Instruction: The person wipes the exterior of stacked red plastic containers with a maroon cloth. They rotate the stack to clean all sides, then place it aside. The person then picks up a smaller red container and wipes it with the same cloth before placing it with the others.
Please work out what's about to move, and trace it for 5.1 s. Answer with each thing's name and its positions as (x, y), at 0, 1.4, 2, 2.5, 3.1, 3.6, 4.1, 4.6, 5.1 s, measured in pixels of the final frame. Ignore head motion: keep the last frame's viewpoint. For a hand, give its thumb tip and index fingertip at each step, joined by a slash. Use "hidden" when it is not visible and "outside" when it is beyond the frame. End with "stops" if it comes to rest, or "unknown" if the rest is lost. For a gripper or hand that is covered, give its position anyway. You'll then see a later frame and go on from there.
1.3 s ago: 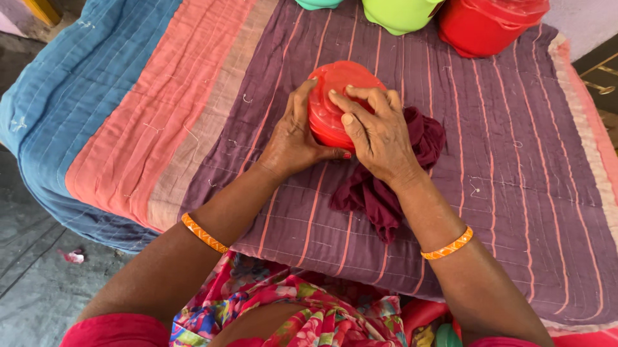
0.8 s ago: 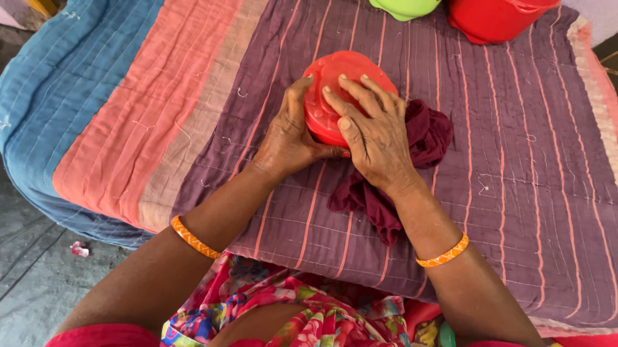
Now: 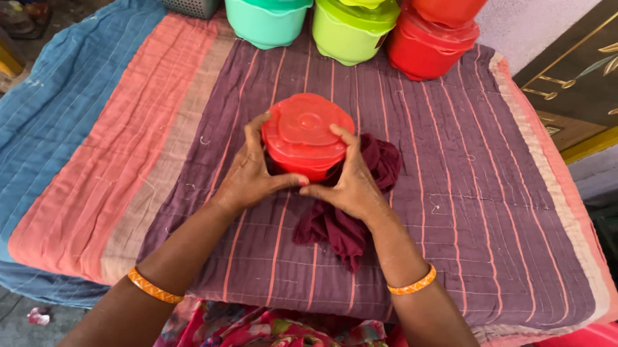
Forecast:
small red lidded plastic container: (307, 138) outside outside stops
left hand: (309, 184)/(267, 108) (333, 131)/(317, 100) (335, 127)/(318, 99) (337, 133)/(321, 102) (333, 128)/(321, 103) (328, 129)/(316, 107) stops
right hand: (302, 194)/(338, 123) outside (441, 3)/outside (413, 199)/(442, 157) (394, 220)/(422, 191) (398, 220)/(424, 191) (400, 218)/(425, 191) (395, 219)/(423, 191) (382, 211)/(410, 193)

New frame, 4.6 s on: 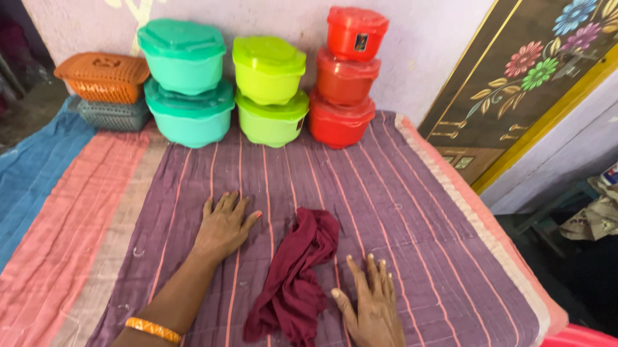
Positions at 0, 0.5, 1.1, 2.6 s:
left hand: (257, 216)/(244, 197) (255, 216)/(243, 197) (253, 216)/(241, 198) (249, 235)/(238, 242)
right hand: (336, 292)/(354, 257) (333, 280)/(353, 256) (338, 270)/(355, 252) (344, 292)/(362, 260)

